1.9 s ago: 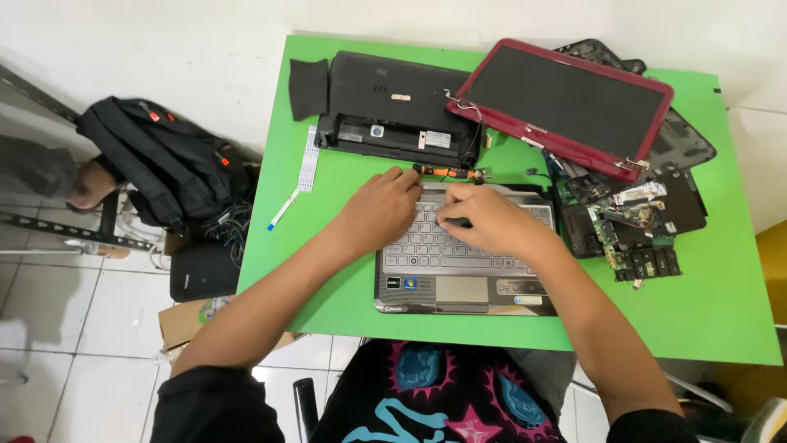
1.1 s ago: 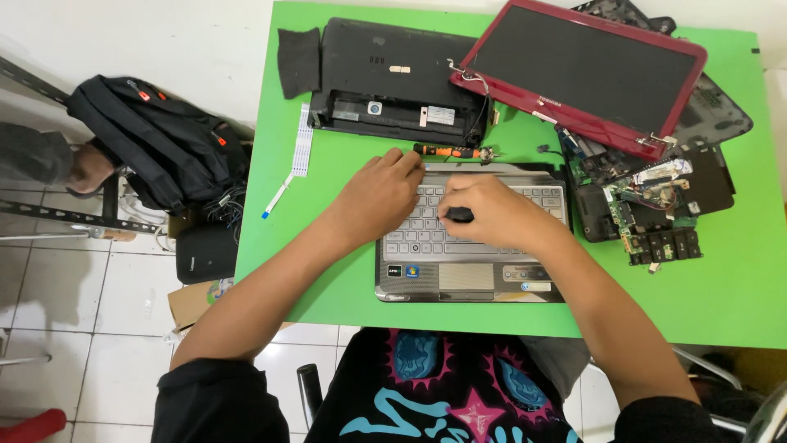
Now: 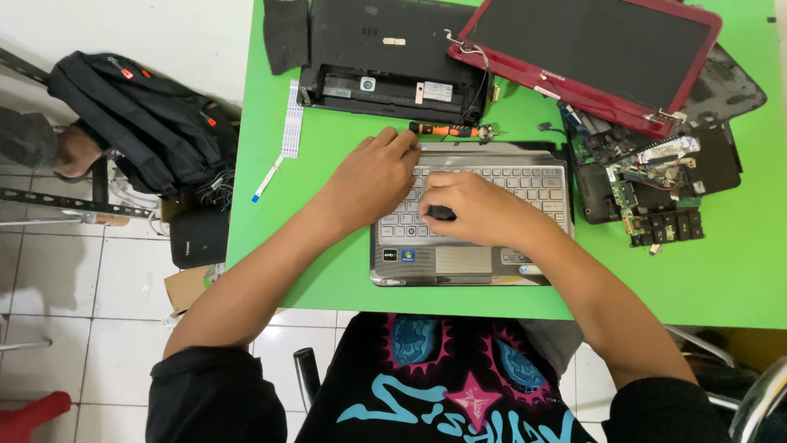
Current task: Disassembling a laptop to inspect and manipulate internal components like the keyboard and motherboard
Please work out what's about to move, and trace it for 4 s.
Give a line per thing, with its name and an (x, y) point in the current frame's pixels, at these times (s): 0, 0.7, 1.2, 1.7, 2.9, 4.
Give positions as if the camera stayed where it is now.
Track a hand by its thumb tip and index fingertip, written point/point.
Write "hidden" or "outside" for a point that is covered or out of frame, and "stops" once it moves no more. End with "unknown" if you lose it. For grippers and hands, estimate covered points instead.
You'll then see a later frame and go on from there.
small folded black cloth: (441, 213) (449, 225) (462, 232) hidden (455, 198) (451, 253)
right hand: (430, 220)/(432, 218) (438, 240)/(441, 236) (450, 249)/(457, 243) (432, 280)/(436, 278) (457, 185)/(458, 185) (444, 237)/(442, 234)

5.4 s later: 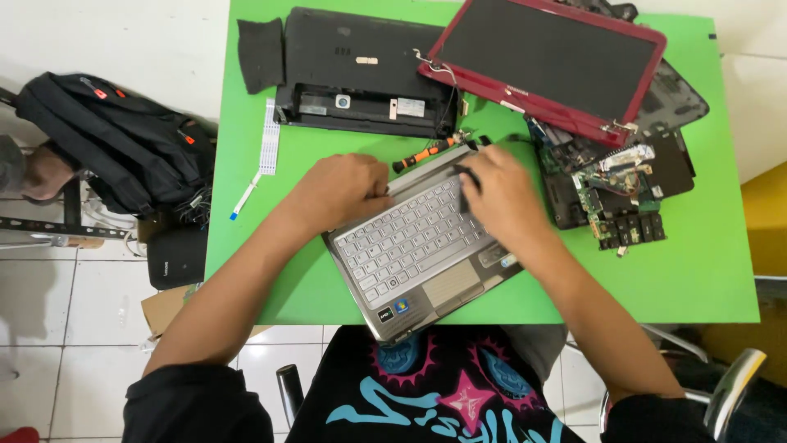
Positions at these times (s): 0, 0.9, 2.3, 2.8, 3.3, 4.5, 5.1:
small folded black cloth: (467, 187) (392, 222) (446, 188) (447, 188) (447, 185) (446, 186) (470, 175)
orange and black screwdriver: (429, 153) (429, 153) (383, 139) (359, 153) (368, 168) (372, 159) (365, 171)
left hand: (389, 202)/(373, 194) (352, 211)/(355, 203) (356, 115)/(360, 122) (336, 141)/(318, 151) (379, 181)/(374, 165) (395, 178)/(398, 156) (396, 180)/(405, 142)
right hand: (464, 177)/(463, 167) (396, 209)/(391, 209) (438, 178)/(440, 172) (436, 183)/(438, 170) (436, 182)/(439, 169) (435, 183)/(437, 170) (461, 169)/(462, 160)

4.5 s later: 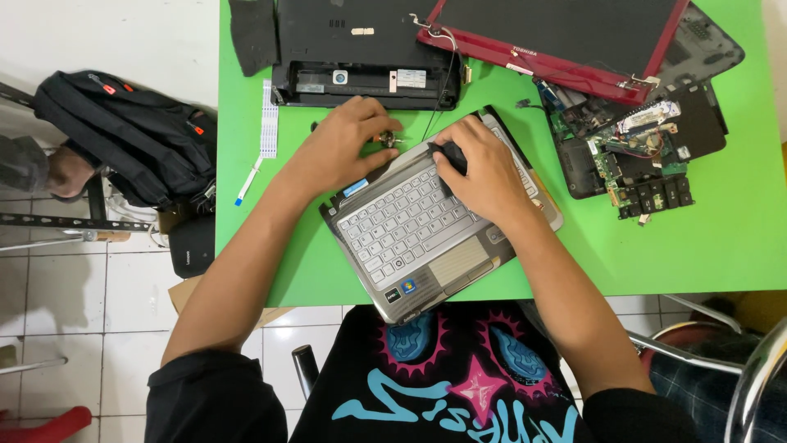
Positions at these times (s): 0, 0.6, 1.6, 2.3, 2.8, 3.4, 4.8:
small folded black cloth: (450, 160) (475, 147) (473, 132) (534, 204) (536, 203) (511, 255) (467, 243)
orange and black screwdriver: (366, 137) (352, 145) stops
left hand: (395, 156)/(397, 132) (397, 158)/(403, 117) (426, 245)/(405, 205) (425, 244)/(437, 173) (470, 257)/(491, 189) (473, 248)/(497, 183) (461, 187)/(469, 153)
right hand: (438, 158)/(440, 144) (465, 141)/(466, 131) (467, 118)/(469, 116) (532, 197)/(531, 194) (527, 193)/(527, 188) (504, 246)/(502, 240) (462, 239)/(462, 235)

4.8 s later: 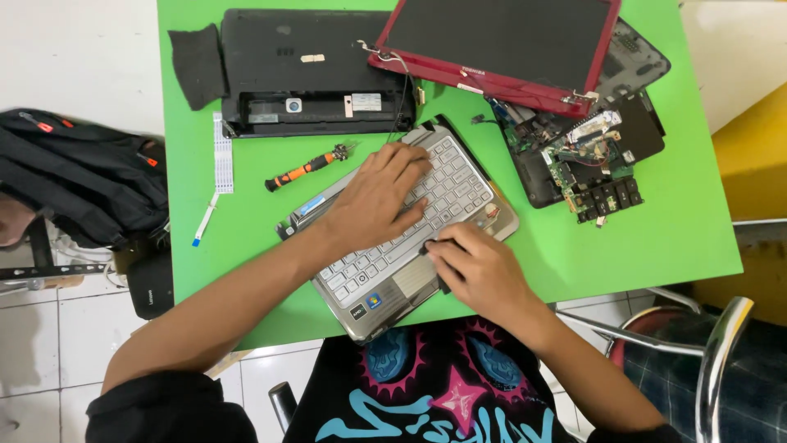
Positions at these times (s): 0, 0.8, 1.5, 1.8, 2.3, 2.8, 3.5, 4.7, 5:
silver laptop keyboard base: (398, 230) (399, 228) (381, 229) (389, 232) stops
small folded black cloth: (437, 258) (450, 183) (454, 168) (449, 175) (417, 197) (449, 162) (450, 182) (420, 203) (434, 210)
left hand: (425, 204)/(430, 170) (387, 163)/(400, 152) (386, 169)/(394, 164) (377, 167)/(396, 162) (364, 180)/(395, 165) (356, 179)/(394, 160) (362, 178)/(392, 163) (384, 189)/(396, 162) (384, 190)/(398, 163)
right hand: (431, 255)/(431, 250) (435, 175)/(437, 169) (442, 158)/(441, 150) (436, 160)/(433, 155) (417, 188)/(404, 183) (446, 159)/(444, 152) (445, 197)/(432, 172) (420, 203)/(411, 197) (425, 210)/(418, 205)

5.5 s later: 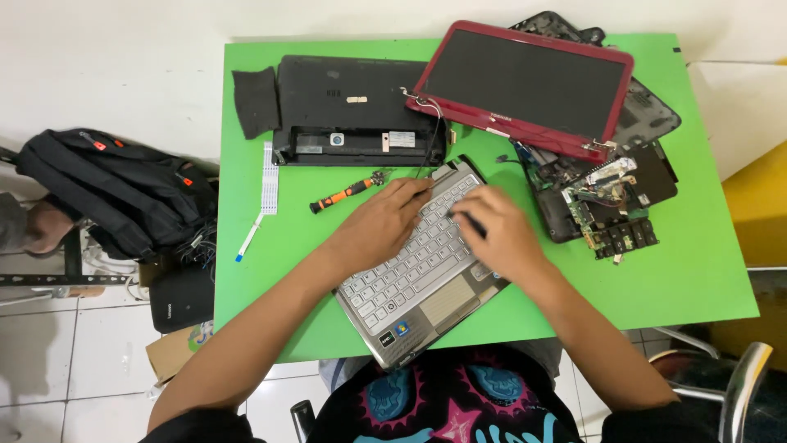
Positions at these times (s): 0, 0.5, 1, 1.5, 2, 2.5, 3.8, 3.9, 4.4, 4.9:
small folded black cloth: (470, 221) (486, 216) (500, 205) (476, 229) (479, 218) (487, 216) (480, 220) (486, 215) (463, 240) (465, 272)
right hand: (460, 216)/(453, 211) (486, 209)/(465, 213) (485, 206)/(482, 186) (468, 229)/(457, 219) (460, 218)/(465, 195) (477, 211)/(470, 204) (484, 215)/(477, 205) (486, 216)/(481, 205) (467, 241)/(458, 233) (463, 269)/(447, 255)

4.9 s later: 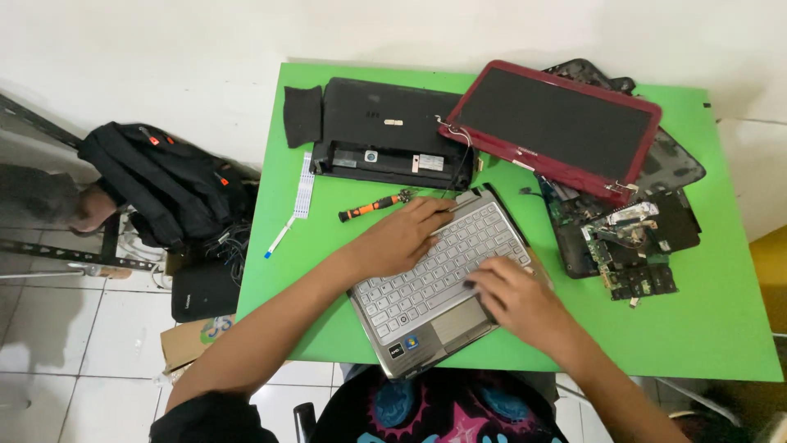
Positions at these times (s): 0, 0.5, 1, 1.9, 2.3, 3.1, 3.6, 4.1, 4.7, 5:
small folded black cloth: (480, 293) (475, 316) (474, 309) (540, 282) (556, 283) (548, 279) (478, 196) (530, 272) (509, 292) (510, 268)
left hand: (439, 241)/(454, 216) (437, 239)/(453, 218) (435, 239)/(454, 221) (438, 238)/(457, 220) (434, 241)/(455, 223) (441, 243)/(452, 225) (455, 292)/(469, 227) stops
right hand: (478, 290)/(464, 274) (466, 314)/(454, 297) (471, 304)/(462, 292) (531, 273)/(527, 261) (545, 269)/(545, 262) (537, 270)/(535, 261) (488, 205)/(489, 210) (529, 273)/(529, 272) (512, 303)/(505, 296) (512, 276)/(509, 268)

